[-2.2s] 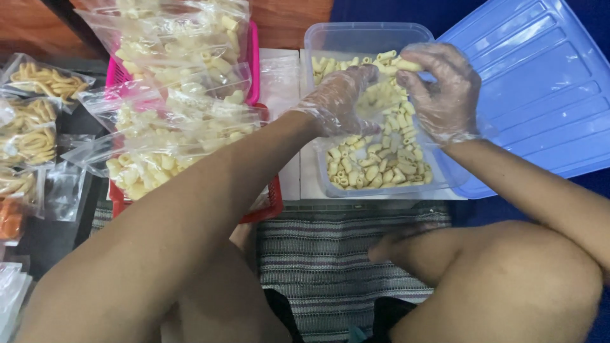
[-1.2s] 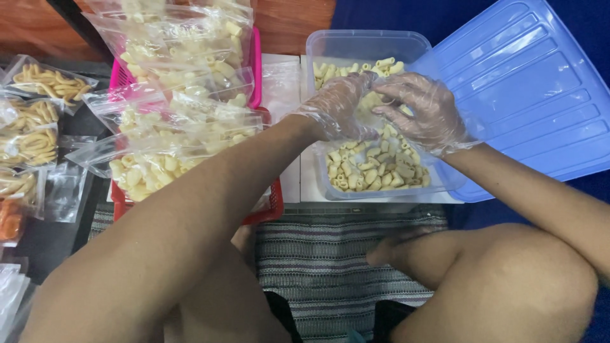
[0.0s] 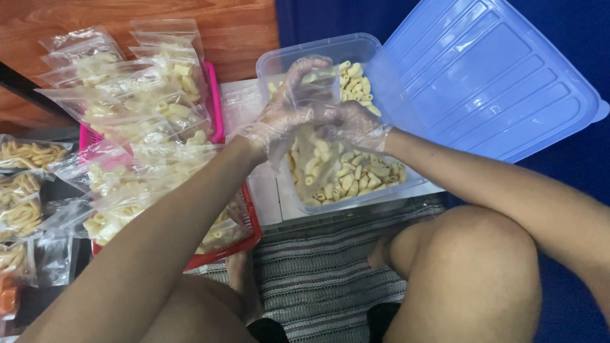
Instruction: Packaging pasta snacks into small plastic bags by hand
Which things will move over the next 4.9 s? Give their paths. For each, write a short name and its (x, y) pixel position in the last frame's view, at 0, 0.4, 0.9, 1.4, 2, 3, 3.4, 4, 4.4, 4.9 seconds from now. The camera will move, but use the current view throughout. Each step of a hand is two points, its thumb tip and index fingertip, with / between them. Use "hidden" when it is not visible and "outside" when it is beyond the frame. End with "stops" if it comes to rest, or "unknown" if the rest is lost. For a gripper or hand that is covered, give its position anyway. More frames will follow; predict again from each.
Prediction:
small clear plastic bag: (315, 133) (316, 134) (301, 127) (315, 129) (306, 130) (307, 135) (312, 138) (310, 123) (326, 102) (331, 109)
handful of pasta snacks: hidden hidden hidden hidden hidden (329, 102) (317, 117) hidden hidden hidden
left hand: (335, 116)/(328, 68) (347, 110)/(333, 57) (325, 114)/(306, 68) (336, 145)/(320, 107) (326, 154)/(313, 106) (328, 163)/(313, 101) (329, 168)/(329, 104) (333, 156)/(332, 95) (322, 139)/(320, 119) (326, 128)/(327, 128)
right hand: (316, 134)/(310, 121) (311, 136)/(304, 106) (338, 170)/(329, 141) (339, 175)/(340, 162) (333, 182)/(325, 167) (325, 112)/(316, 105) (321, 124)/(298, 121) (324, 129)/(325, 127) (354, 75)/(354, 75) (353, 94)/(361, 88)

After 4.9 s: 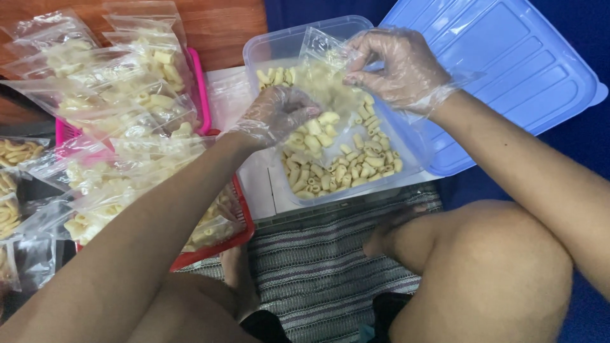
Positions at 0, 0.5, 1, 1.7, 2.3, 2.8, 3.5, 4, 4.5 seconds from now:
small clear plastic bag: (323, 95) (315, 88) (320, 83) (334, 108) (339, 113) (331, 108) (302, 111) (304, 107) (317, 113)
handful of pasta snacks: hidden hidden hidden hidden hidden hidden hidden (349, 72) (324, 102)
left hand: (319, 115)/(319, 115) (323, 117)/(321, 112) (341, 126)/(294, 35) (359, 114)/(341, 65) (371, 137)/(333, 66) (352, 129)/(332, 80) (319, 139)/(305, 71) (325, 135)/(309, 73) (340, 135)/(320, 79)
right hand: (347, 78)/(354, 72) (337, 77)/(347, 70) (341, 69)/(357, 73) (339, 91)/(342, 91) (340, 108)/(343, 91) (359, 152)/(345, 131) (350, 145)/(350, 137) (343, 84)/(347, 68) (333, 107)/(324, 90)

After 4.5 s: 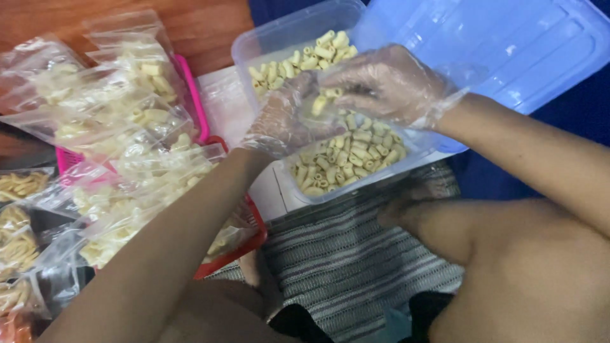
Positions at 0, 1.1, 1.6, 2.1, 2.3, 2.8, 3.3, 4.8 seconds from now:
small clear plastic bag: (319, 110) (324, 111) (310, 119) (316, 120) (317, 124) (321, 115) (320, 96) (324, 94)
handful of pasta snacks: hidden hidden hidden (327, 77) (311, 116) hidden hidden hidden
left hand: (347, 130)/(319, 74) (339, 141)/(323, 88) (329, 150)/(315, 92) (327, 147)/(319, 97) (333, 154)/(321, 95) (318, 126)/(333, 85) (347, 86)/(330, 56) (337, 122)/(323, 69)
right hand: (336, 102)/(325, 85) (365, 149)/(361, 146) (365, 110)/(356, 104) (321, 97)/(315, 94) (321, 113)/(301, 101) (370, 48)/(353, 37) (332, 134)/(326, 90) (369, 157)/(350, 146)

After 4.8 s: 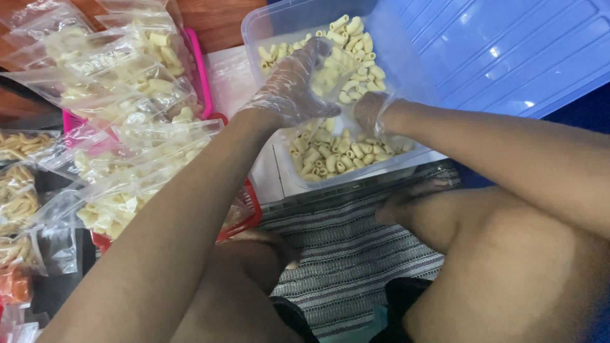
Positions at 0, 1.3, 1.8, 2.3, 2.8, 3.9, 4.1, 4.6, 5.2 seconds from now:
small clear plastic bag: (329, 81) (331, 85) (327, 94) (331, 88) (324, 88) (353, 75) (351, 71) (349, 72) (345, 70)
handful of pasta snacks: hidden (365, 45) (333, 70) hidden hidden hidden hidden hidden hidden
left hand: (339, 112)/(330, 54) (344, 119)/(326, 50) (342, 122)/(319, 49) (344, 117)/(319, 56) (351, 58)/(309, 41) (352, 121)/(343, 91) (348, 116)/(346, 101) (348, 108)/(340, 98) (345, 96)/(345, 87)
right hand: (372, 151)/(354, 139) (356, 60)/(358, 49) (338, 72)/(326, 57) (337, 47)/(319, 40) (335, 87)/(328, 54) (356, 55)/(359, 32) (357, 59)/(357, 36) (357, 45)/(355, 38) (357, 45)/(353, 36)

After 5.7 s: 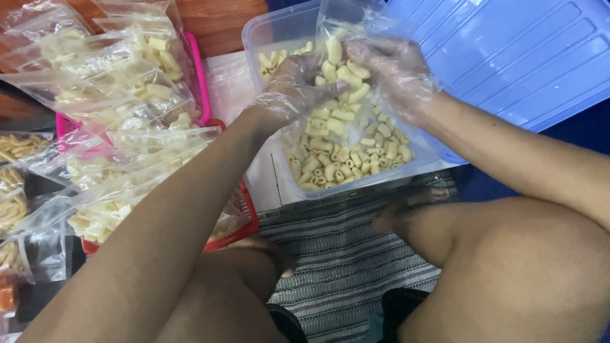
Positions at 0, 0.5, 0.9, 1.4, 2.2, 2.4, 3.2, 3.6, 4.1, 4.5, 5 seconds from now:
small clear plastic bag: (340, 84) (336, 84) (332, 78) (339, 95) (342, 89) (342, 87) (344, 91) (339, 94) (338, 90) (342, 109) (344, 89)
handful of pasta snacks: hidden hidden hidden hidden hidden hidden (346, 59) (341, 79) hidden hidden hidden
left hand: (348, 87)/(342, 78) (344, 97)/(337, 67) (364, 101)/(297, 9) (370, 102)/(323, 29) (360, 100)/(347, 46) (362, 95)/(341, 40) (359, 108)/(332, 34) (357, 105)/(332, 36) (358, 105)/(339, 47) (345, 36)/(324, 31) (362, 92)/(352, 62)
right hand: (349, 57)/(348, 46) (343, 60)/(342, 43) (343, 69)/(333, 54) (415, 60)/(329, 70) (366, 133)/(363, 135) (372, 133)/(366, 126) (345, 71)/(336, 55) (334, 71)/(332, 56) (334, 55)/(330, 33) (348, 74)/(342, 51) (359, 55)/(369, 45)

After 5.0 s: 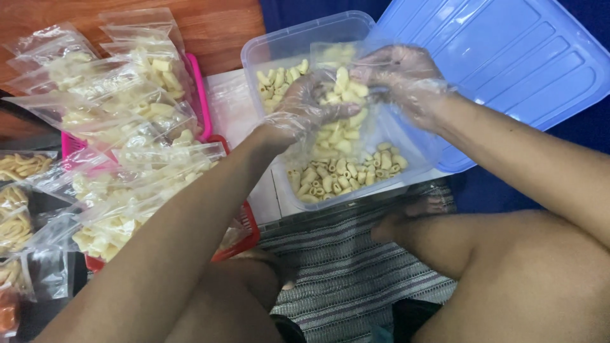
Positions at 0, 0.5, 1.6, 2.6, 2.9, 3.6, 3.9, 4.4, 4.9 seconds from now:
small clear plastic bag: (339, 107) (343, 105) (328, 103) (335, 116) (329, 110) (333, 122) (333, 127) (337, 98) (340, 101)
left hand: (356, 110)/(346, 82) (346, 95)/(326, 76) (314, 51)/(321, 66) (329, 70)/(332, 76) (349, 106)/(336, 79) (345, 120)/(336, 101) (345, 132)/(336, 123) (323, 133)/(314, 94) (341, 145)/(326, 113)
right hand: (352, 75)/(361, 66) (354, 60)/(370, 60) (362, 72)/(365, 69) (354, 84)/(358, 82) (354, 77)/(354, 81) (345, 87)/(346, 89) (341, 93)/(343, 100) (353, 60)/(352, 65) (354, 70)/(357, 75)

